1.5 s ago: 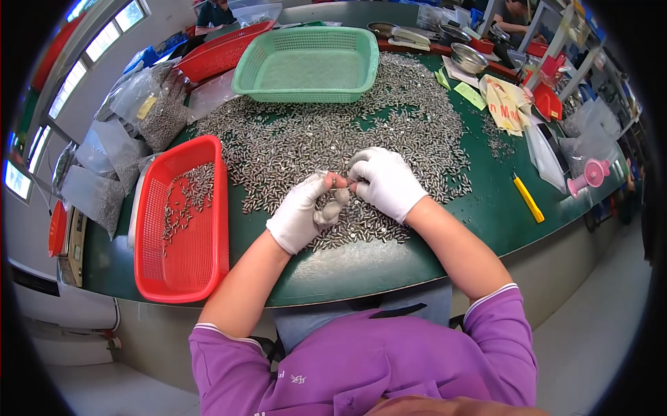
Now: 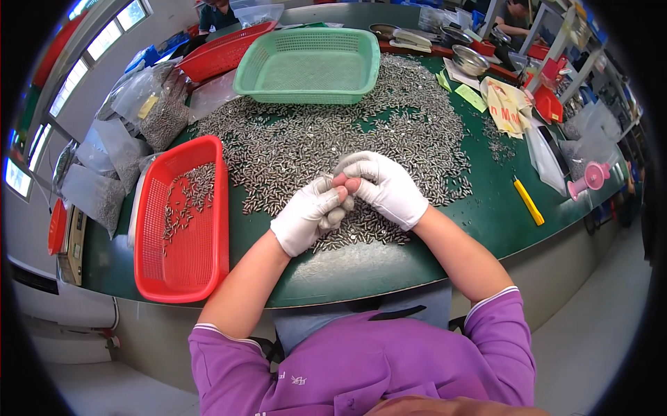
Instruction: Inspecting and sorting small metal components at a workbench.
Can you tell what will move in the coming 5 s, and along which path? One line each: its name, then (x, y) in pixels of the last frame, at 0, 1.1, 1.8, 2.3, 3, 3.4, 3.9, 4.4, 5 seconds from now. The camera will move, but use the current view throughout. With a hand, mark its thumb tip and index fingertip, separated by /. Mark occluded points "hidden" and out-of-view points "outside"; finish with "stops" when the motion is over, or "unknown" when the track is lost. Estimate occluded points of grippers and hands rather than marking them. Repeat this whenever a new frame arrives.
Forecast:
handful of small metal parts: hidden (328, 203) (330, 204) (330, 204) (314, 191) (301, 182) (299, 179) (293, 162) (287, 158)
left hand: (341, 186)/(347, 186) (330, 174)/(342, 182) (340, 185)/(345, 184) (336, 179)/(344, 186) (312, 166)/(324, 171) (298, 158)/(308, 161) (295, 154)/(304, 155) (290, 140)/(298, 141) (284, 137)/(295, 137)
right hand: (346, 186)/(341, 179) (351, 192)/(352, 183) (350, 178)/(348, 172) (361, 171)/(357, 152) (392, 147)/(396, 136) (353, 161)/(347, 155) (324, 144)/(318, 142) (364, 152)/(360, 147) (393, 140)/(393, 134)

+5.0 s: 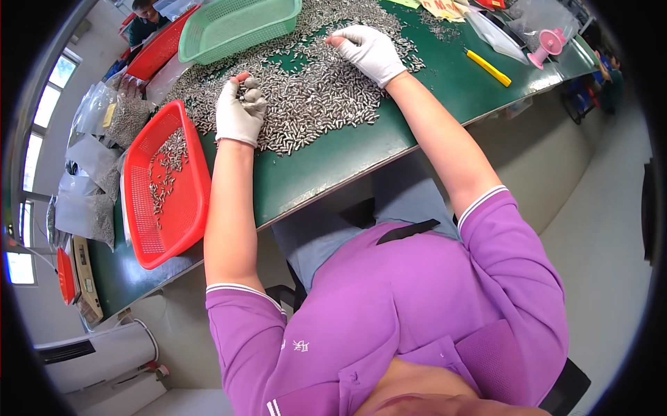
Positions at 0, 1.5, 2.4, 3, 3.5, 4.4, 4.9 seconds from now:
handful of small metal parts: (243, 94) (268, 103) (283, 107) (295, 110) hidden hidden (294, 112)
left hand: (234, 76)/(245, 74) (259, 81)/(273, 81) (304, 92)/(314, 95) (290, 90)/(308, 93) (301, 92)/(309, 93) (304, 92)/(311, 92) (291, 88)/(306, 95)
right hand: (331, 42)/(331, 40) (324, 87)/(319, 84) (316, 86)/(305, 77) (333, 84)/(333, 78) (321, 78)/(321, 70) (314, 89)/(307, 82) (326, 89)/(325, 81)

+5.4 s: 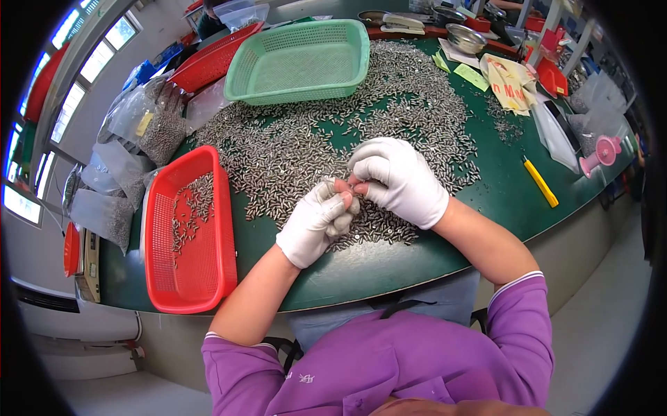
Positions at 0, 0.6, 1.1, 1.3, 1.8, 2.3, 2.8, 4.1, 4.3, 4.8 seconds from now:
left hand: (348, 194)/(353, 192) (348, 193)/(352, 195) (344, 191)/(352, 194) (340, 186)/(352, 195) (334, 183)/(348, 185) (335, 183)/(347, 187) (345, 192)/(347, 194) (339, 187)/(345, 190) (347, 193)/(352, 191) (338, 186)/(348, 192)
right hand: (358, 191)/(359, 176) (361, 188)/(363, 177) (359, 185)/(354, 176) (369, 180)/(365, 167) (367, 186)/(364, 174) (371, 180)/(371, 174) (362, 190)/(364, 179) (367, 182)/(366, 171) (357, 195)/(353, 183) (366, 190)/(363, 182)

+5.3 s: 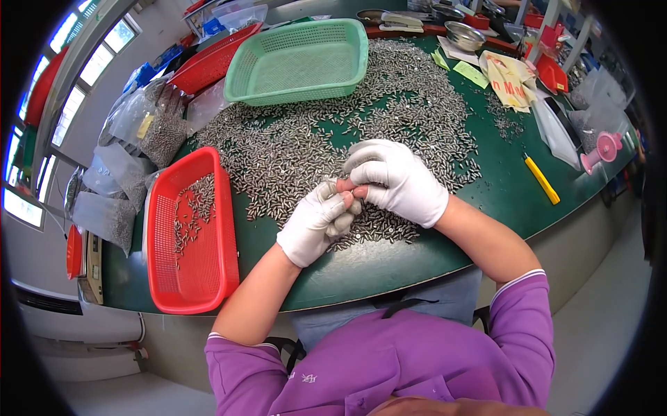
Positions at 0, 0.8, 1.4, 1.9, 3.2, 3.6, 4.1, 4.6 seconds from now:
yellow-handled pick tool: (542, 179) (542, 179) (542, 179) (542, 179) (537, 174) (543, 177) (392, 294) (388, 298)
small metal pin: hidden hidden (350, 193) (353, 193) hidden (352, 278) stops
left hand: (348, 193)/(358, 190) (347, 194)/(352, 193) (351, 196)/(348, 196) (353, 195)/(349, 196) (152, 216)/(151, 218) (342, 275)/(339, 273) (343, 276)/(343, 270) (344, 278)/(339, 277)
right hand: (359, 194)/(356, 181) (360, 200)/(357, 184) (359, 193)/(366, 184) (359, 194)/(361, 184) (535, 168)/(541, 159) (534, 183)/(535, 171) (401, 308)/(387, 271) (392, 312)/(378, 277)

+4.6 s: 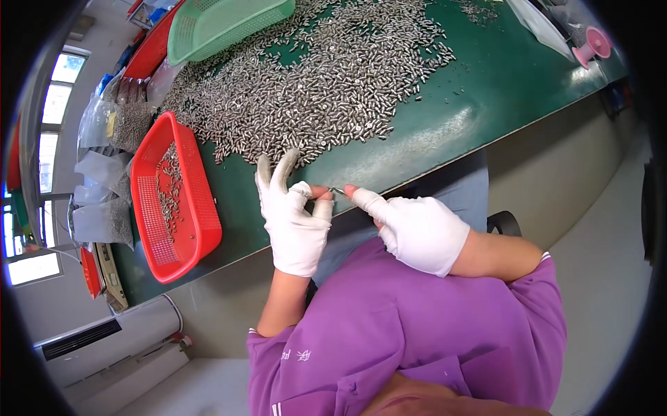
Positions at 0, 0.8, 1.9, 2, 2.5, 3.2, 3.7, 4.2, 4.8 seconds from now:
yellow-handled pick tool: (373, 208) (463, 75) (517, 42) stops
left hand: (325, 196)/(316, 196) (324, 188)/(312, 193) (325, 171)/(320, 168) (327, 171)/(321, 167) (332, 170)/(324, 168) (331, 162)/(324, 159) (324, 168)/(317, 166) (315, 110)/(313, 99) (314, 86)/(317, 76)
right hand: (384, 225)/(359, 186) (467, 93)/(454, 54) (363, 60)/(346, 50) (361, 56)/(346, 47) (355, 44)/(357, 37) (358, 10)/(358, 8) (360, 14)/(360, 9) (340, 48)/(345, 38) (316, 79)/(307, 75)

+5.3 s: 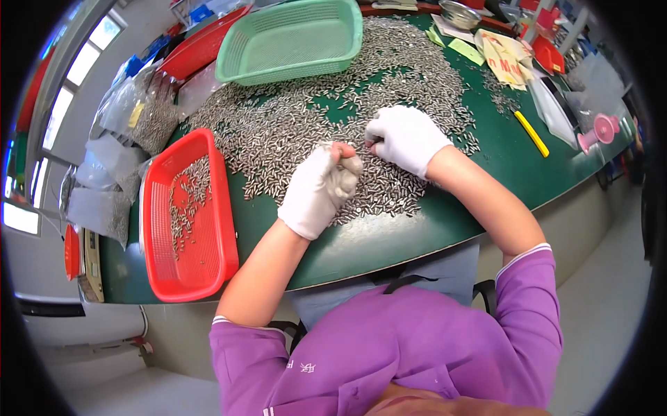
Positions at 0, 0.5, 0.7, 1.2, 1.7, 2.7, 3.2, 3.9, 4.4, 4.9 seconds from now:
left hand: (333, 145)/(347, 151) (343, 155)/(357, 157) (359, 163)/(365, 161) (341, 156)/(354, 164) (340, 156)/(352, 157) (339, 155)/(352, 161) (357, 165)/(360, 166) (348, 161)/(356, 158) (346, 159)/(351, 160) (335, 154)/(349, 156)
right hand: (375, 147)/(375, 143) (367, 143)/(363, 138) (362, 160)/(359, 155) (374, 155)/(375, 149) (374, 155)/(376, 150) (373, 163)/(372, 154) (364, 167)/(359, 155) (364, 152)/(370, 139) (369, 162)/(364, 150) (373, 148)/(374, 138)

